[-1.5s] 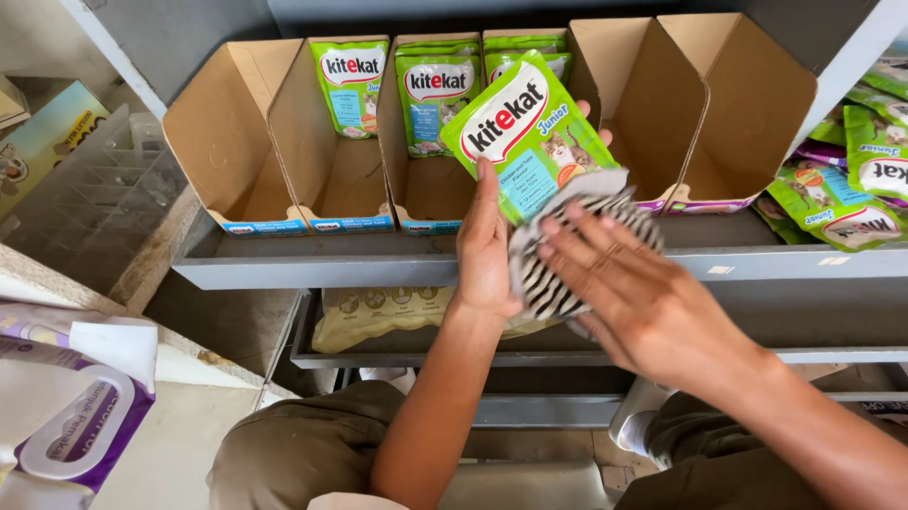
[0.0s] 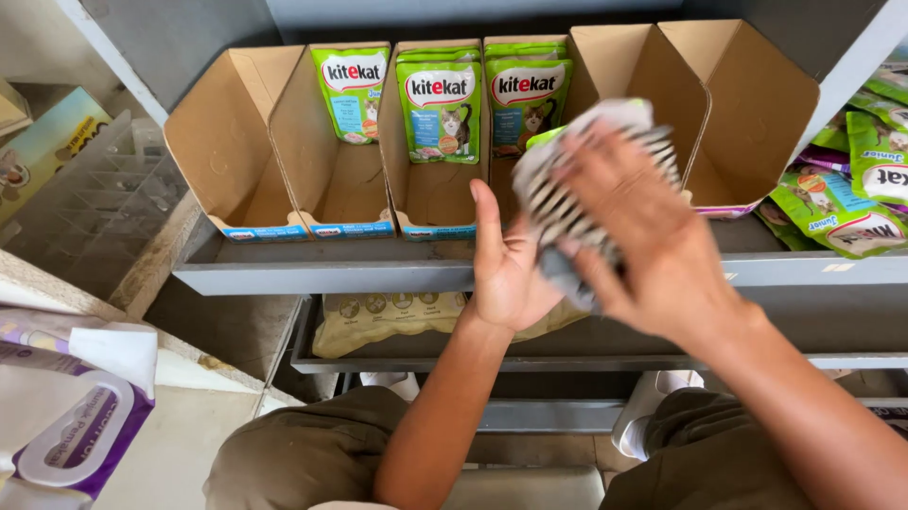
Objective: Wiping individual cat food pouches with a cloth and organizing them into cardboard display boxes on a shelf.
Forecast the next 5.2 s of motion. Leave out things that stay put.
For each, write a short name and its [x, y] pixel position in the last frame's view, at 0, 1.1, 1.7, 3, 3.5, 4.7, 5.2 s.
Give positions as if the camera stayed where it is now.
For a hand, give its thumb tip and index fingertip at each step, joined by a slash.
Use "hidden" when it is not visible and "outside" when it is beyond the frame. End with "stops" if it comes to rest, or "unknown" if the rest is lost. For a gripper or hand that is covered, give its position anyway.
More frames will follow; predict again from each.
green Kitekat Junior pouch: [570, 184] [601, 150] [565, 176] [600, 172] [584, 192] [575, 184] [586, 181]
black and white striped cloth: [589, 198] [658, 218] [677, 191] [597, 218] [624, 193] [606, 206] [585, 234]
left hand: [476, 189]/[584, 162] [573, 204]/[510, 106] [499, 184]/[567, 154] [478, 207]/[566, 178] [472, 209]/[588, 162] [475, 199]/[571, 152] [496, 199]/[574, 179]
right hand: [565, 241]/[561, 164] [631, 220]/[634, 200] [671, 223]/[738, 137] [562, 287]/[558, 193] [588, 235]/[606, 150] [586, 244]/[593, 160] [567, 292]/[549, 209]

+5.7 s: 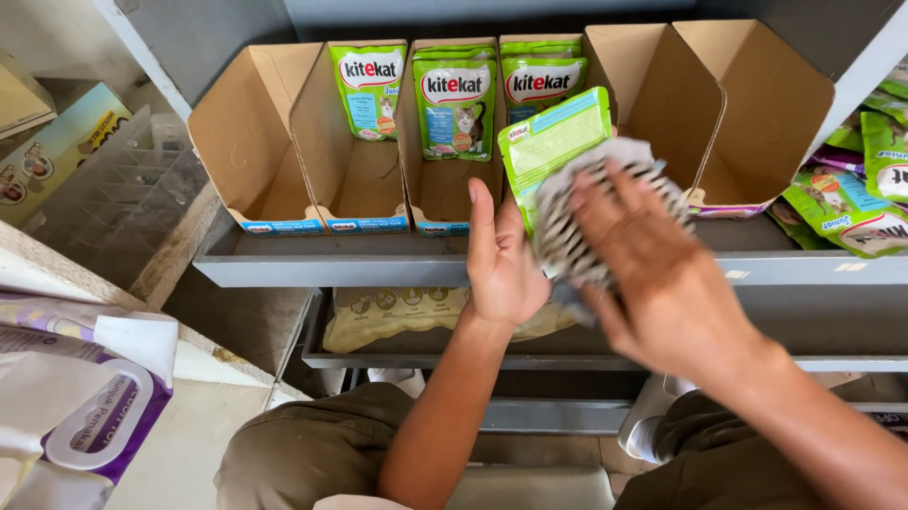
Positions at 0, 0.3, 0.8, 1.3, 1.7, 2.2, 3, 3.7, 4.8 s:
green Kitekat Junior pouch: [565, 167] [560, 169] [541, 167] [513, 158] [505, 162] [511, 160] [509, 165] [509, 167] [564, 177]
black and white striped cloth: [607, 220] [603, 227] [588, 233] [571, 269] [578, 253] [587, 252] [598, 240] [598, 235] [591, 244]
left hand: [475, 188]/[567, 153] [471, 193]/[562, 164] [476, 191]/[533, 151] [460, 183]/[506, 140] [459, 181]/[517, 122] [465, 181]/[519, 120] [459, 181]/[517, 118] [462, 177]/[521, 118] [502, 189]/[588, 156]
right hand: [583, 281]/[580, 194] [579, 285]/[580, 194] [587, 292]/[563, 211] [557, 339]/[532, 257] [568, 315]/[551, 228] [571, 322]/[556, 236] [585, 297]/[569, 216] [596, 294]/[570, 211] [589, 306]/[562, 221]

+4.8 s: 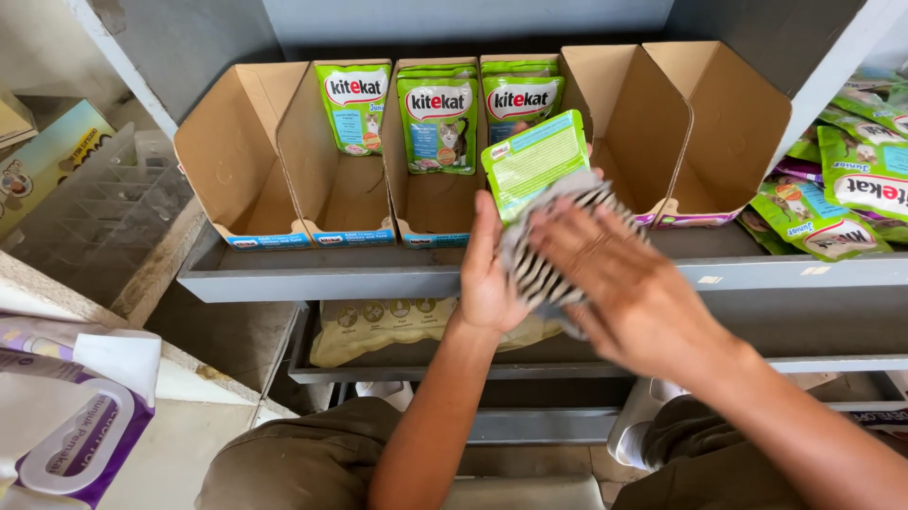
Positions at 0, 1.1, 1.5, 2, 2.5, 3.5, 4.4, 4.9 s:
green Kitekat Junior pouch: [542, 184] [567, 226] [575, 190] [556, 194] [527, 177] [503, 172] [571, 184] [627, 143]
black and white striped cloth: [570, 248] [615, 201] [585, 228] [580, 226] [569, 260] [560, 266] [565, 223] [632, 255]
left hand: [482, 196]/[564, 163] [490, 211]/[592, 191] [485, 211]/[568, 186] [460, 206]/[556, 173] [476, 192]/[543, 140] [455, 182]/[514, 128] [480, 213]/[555, 179] [554, 171]/[566, 86]
right hand: [570, 308]/[541, 226] [583, 256]/[591, 168] [565, 292]/[549, 203] [586, 281]/[559, 198] [551, 331]/[526, 250] [560, 329]/[529, 253] [549, 278]/[538, 194] [656, 226]/[639, 200]

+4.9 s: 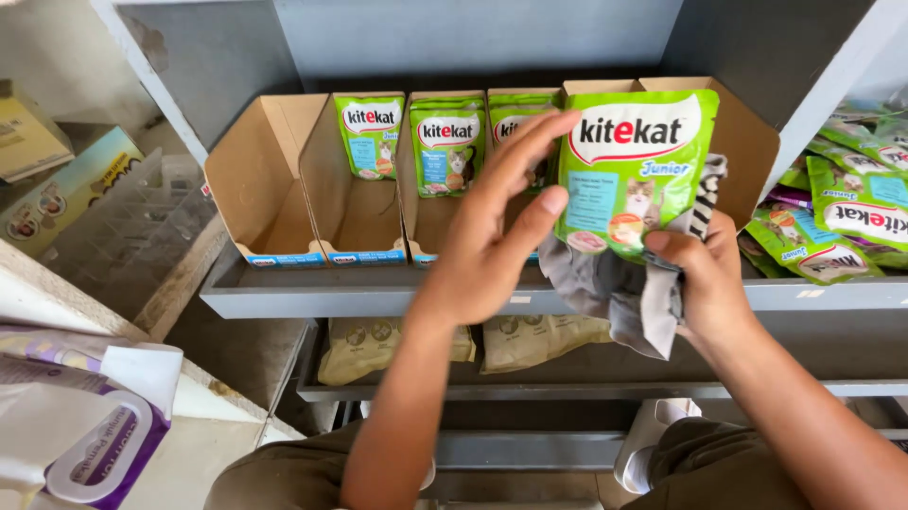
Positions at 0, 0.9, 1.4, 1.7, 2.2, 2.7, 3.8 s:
green Kitekat Junior pouch: [633, 170] [219, 62] [280, 93] [299, 107] [302, 126] [302, 128] [281, 126]
black and white striped cloth: [638, 276] [403, 234] [340, 248] [348, 257] [345, 253] [344, 253] [324, 260]
left hand: [564, 196]/[575, 118] [223, 41]/[233, 26] [273, 54]/[287, 53] [298, 54]/[307, 48] [305, 84]/[303, 86] [300, 91]/[305, 75] [286, 106]/[288, 102]
right hand: [661, 249]/[645, 223] [388, 250]/[379, 201] [348, 278]/[303, 209] [348, 289]/[315, 231] [345, 287]/[312, 226] [344, 286]/[312, 226] [335, 288]/[310, 220]

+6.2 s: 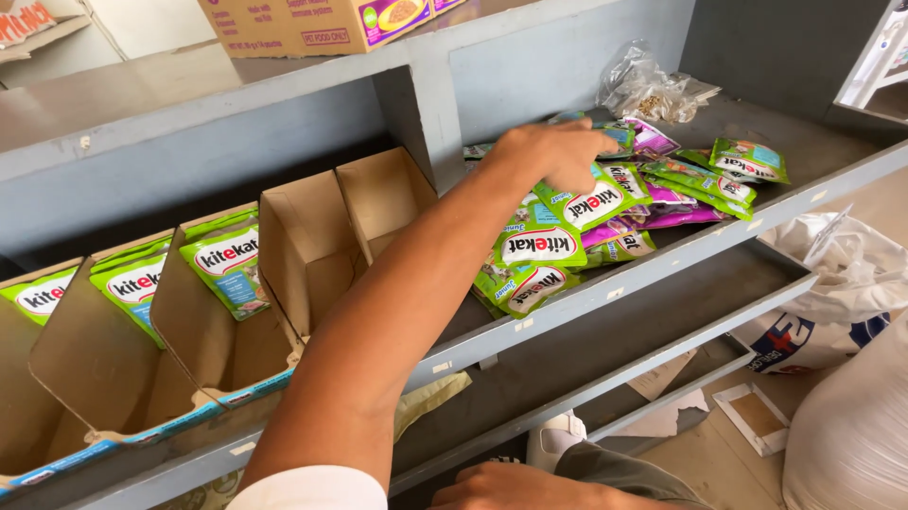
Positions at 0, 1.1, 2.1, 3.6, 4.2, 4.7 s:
black and white striped cloth: hidden [478, 266] [299, 330] [326, 342] [308, 338] [298, 390]
green Kitekat Junior pouch: [593, 195] [323, 325] [316, 359] [317, 339] [320, 373] [297, 324]
left hand: [565, 182]/[618, 149] [313, 349]/[326, 313] [213, 374]/[309, 309] [216, 374]/[315, 299] [221, 384]/[314, 311] [195, 378]/[263, 331]
right hand: outside [494, 297]/[479, 300] [299, 388]/[271, 311] [330, 385]/[297, 322] [314, 390]/[275, 321] [313, 442]/[264, 377]

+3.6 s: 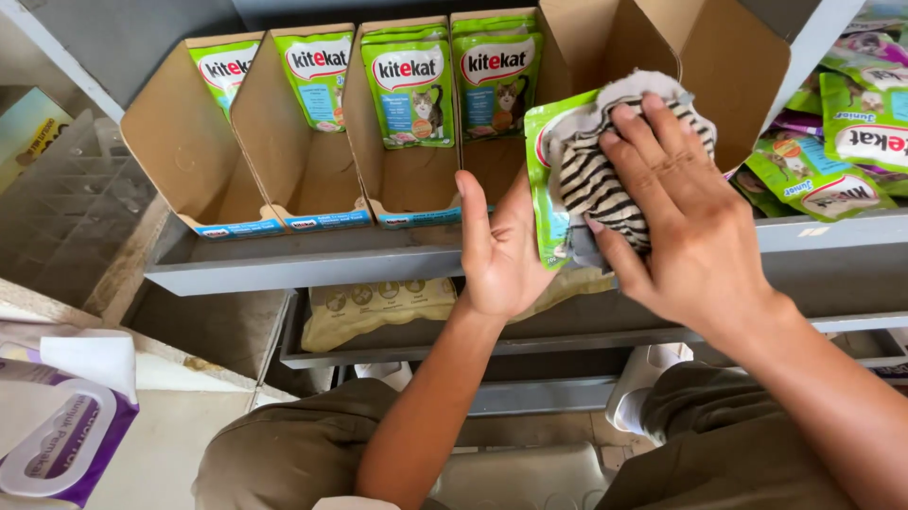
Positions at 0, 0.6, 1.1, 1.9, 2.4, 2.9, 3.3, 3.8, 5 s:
black and white striped cloth: [624, 170] [612, 157] [575, 213] [593, 188] [568, 206] [570, 213] [564, 210] [560, 233] [560, 228]
green Kitekat Junior pouch: [575, 173] [576, 209] [569, 147] [548, 153] [577, 152] [589, 160] [560, 151] [536, 141] [563, 144]
left hand: [461, 176]/[580, 129] [471, 187]/[587, 139] [437, 175]/[536, 142] [434, 174]/[549, 130] [457, 178]/[566, 152] [467, 184]/[561, 161] [438, 178]/[543, 155] [472, 161]/[528, 131] [451, 164]/[550, 131]
right hand: [596, 221]/[606, 135] [581, 221]/[591, 124] [565, 273]/[550, 186] [579, 251]/[586, 158] [572, 260]/[554, 172] [562, 283]/[533, 196] [568, 270]/[541, 183] [556, 294]/[539, 208] [559, 301]/[523, 219]

